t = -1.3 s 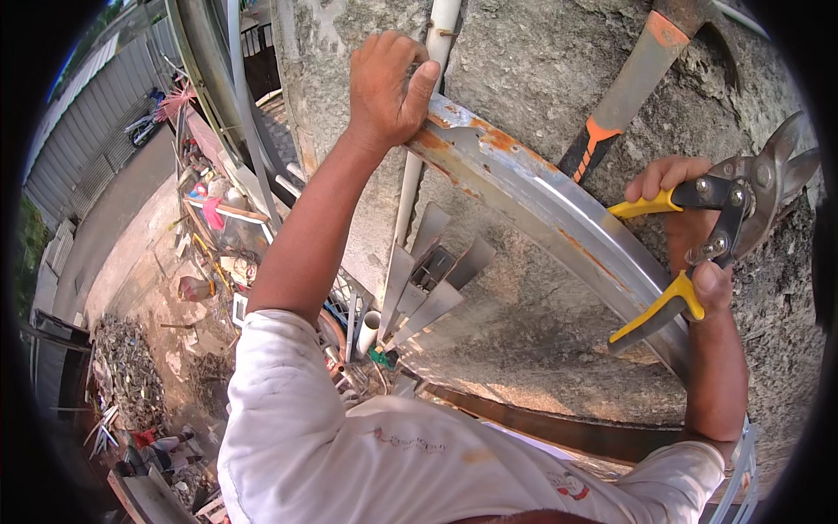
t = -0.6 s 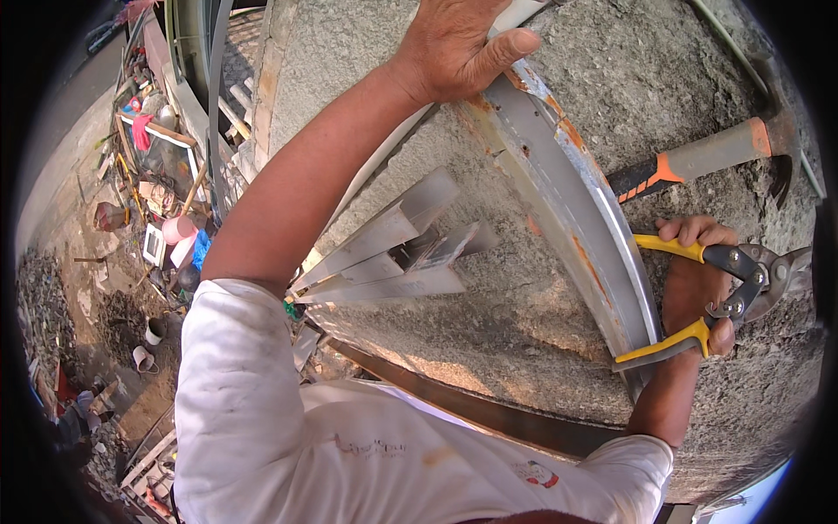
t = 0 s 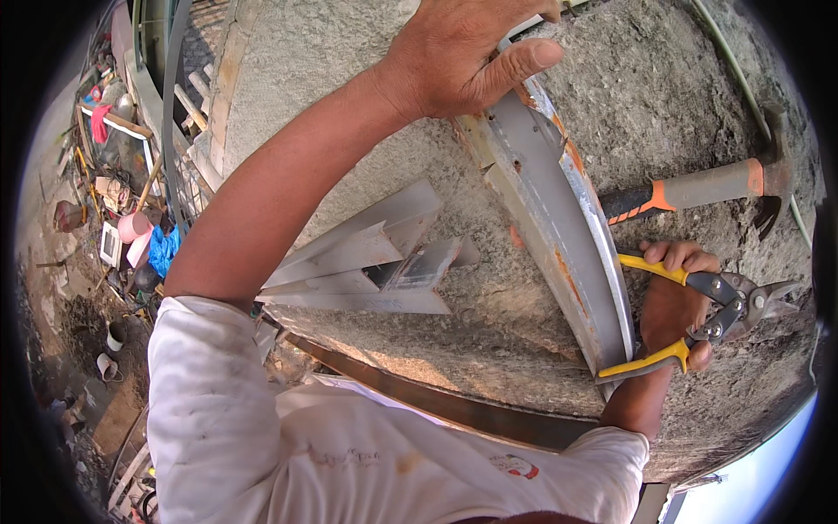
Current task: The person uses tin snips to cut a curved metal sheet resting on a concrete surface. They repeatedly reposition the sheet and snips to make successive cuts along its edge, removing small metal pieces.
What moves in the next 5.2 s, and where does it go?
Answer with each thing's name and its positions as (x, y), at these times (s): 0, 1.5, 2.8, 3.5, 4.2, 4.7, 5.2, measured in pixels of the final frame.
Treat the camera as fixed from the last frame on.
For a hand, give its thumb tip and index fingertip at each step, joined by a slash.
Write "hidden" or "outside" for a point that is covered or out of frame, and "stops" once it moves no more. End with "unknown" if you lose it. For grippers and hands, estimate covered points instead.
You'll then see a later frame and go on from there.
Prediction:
yellow-handled tin snips: (723, 305) (720, 307) (710, 299) (708, 295) (708, 293) stops
left hand: (598, 11)/(567, 7) (500, 42)/(524, 19) (490, 35)/(502, 31) (483, 27)/(493, 24) stops
right hand: (698, 366)/(691, 264) (696, 369)/(685, 268) (690, 355)/(671, 251) (690, 342)/(668, 235) (694, 341)/(669, 237) (695, 339)/(668, 235) (689, 334)/(666, 239)

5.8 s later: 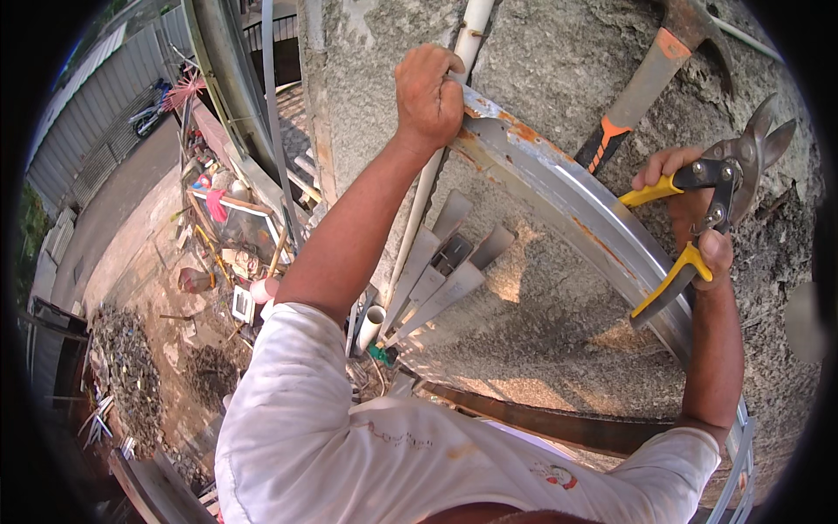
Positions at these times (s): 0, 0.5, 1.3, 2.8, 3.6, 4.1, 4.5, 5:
yellow-handled tin snips: (715, 190) (717, 189) (435, 374) (449, 383) (585, 304) (604, 56) (571, 44) (542, 34)
left hand: (450, 80)/(458, 72) (364, 205)/(351, 177) (410, 405)/(416, 363) (425, 420)/(440, 413) (516, 440)/(602, 399) (568, 133)/outside outside outside
right hand: (708, 241)/(660, 159) (715, 236)/(664, 156) (424, 384)/(423, 364) (443, 419)/(466, 384) (660, 433)/(687, 372) outside outside unknown

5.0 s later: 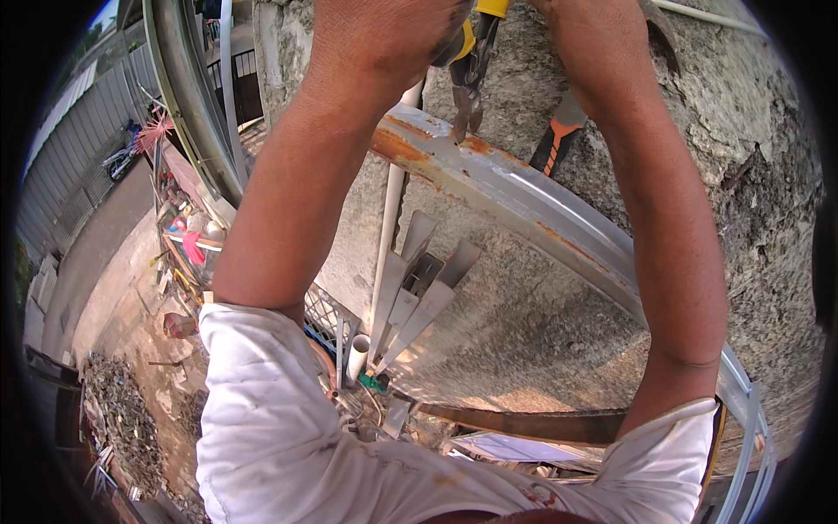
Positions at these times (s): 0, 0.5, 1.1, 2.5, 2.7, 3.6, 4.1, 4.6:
yellow-handled tin snips: (477, 46) (450, 40) (392, 88) (420, 98) (433, 73) (428, 62) (414, 70) (435, 43)
left hand: outside outside (338, 80)/outside outside outside outside outside outside
right hand: outside (400, 63)/outside (358, 95)/outside (339, 48)/outside (354, 16)/outside (368, 44)/outside (497, 149)/(531, 48) (508, 135)/(541, 52)

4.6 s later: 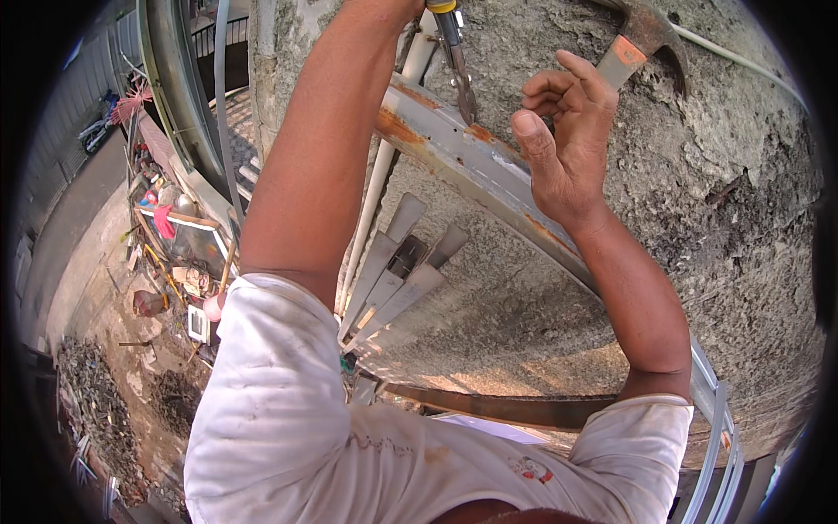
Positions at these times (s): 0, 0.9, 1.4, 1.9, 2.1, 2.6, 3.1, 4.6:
yellow-handled tin snips: (448, 29) (442, 43) (490, 34) (555, 91) (490, 45) (545, 71) (534, 65) (474, 38)
left hand: outside outside outside (647, 60)/outside outside (589, 17)/outside outside outside
right hand: (519, 130)/(559, 55) (584, 125)/(609, 62) (631, 122)/(657, 66) (686, 122)/(704, 73) (667, 111)/(692, 70) (701, 141)/(721, 80) (686, 138)/(719, 76) (655, 122)/(682, 65)

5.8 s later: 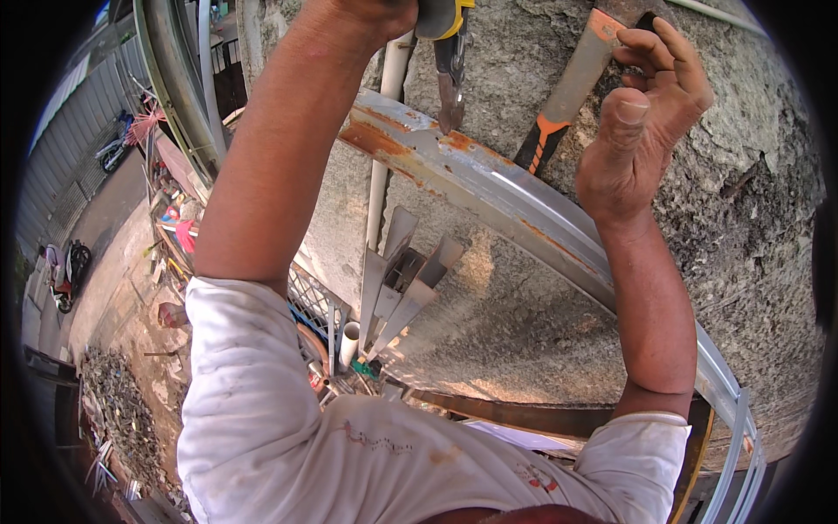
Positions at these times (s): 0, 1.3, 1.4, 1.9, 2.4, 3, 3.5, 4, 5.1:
yellow-handled tin snips: (448, 42) (464, 54) (470, 51) (468, 41) (473, 48) (468, 52) (469, 57) (467, 60) (468, 70)

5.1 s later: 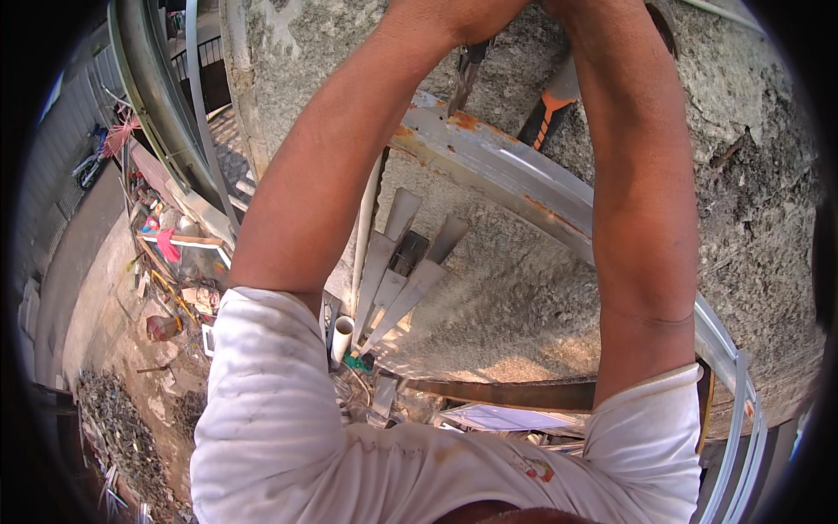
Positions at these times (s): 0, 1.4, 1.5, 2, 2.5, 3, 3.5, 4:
yellow-handled tin snips: (475, 50) (475, 54) (477, 49) (475, 51) (484, 31) (476, 40) (476, 36) (496, 6)
left hand: outside outside outside outside outside outside (506, 28)/outside (526, 30)/outside

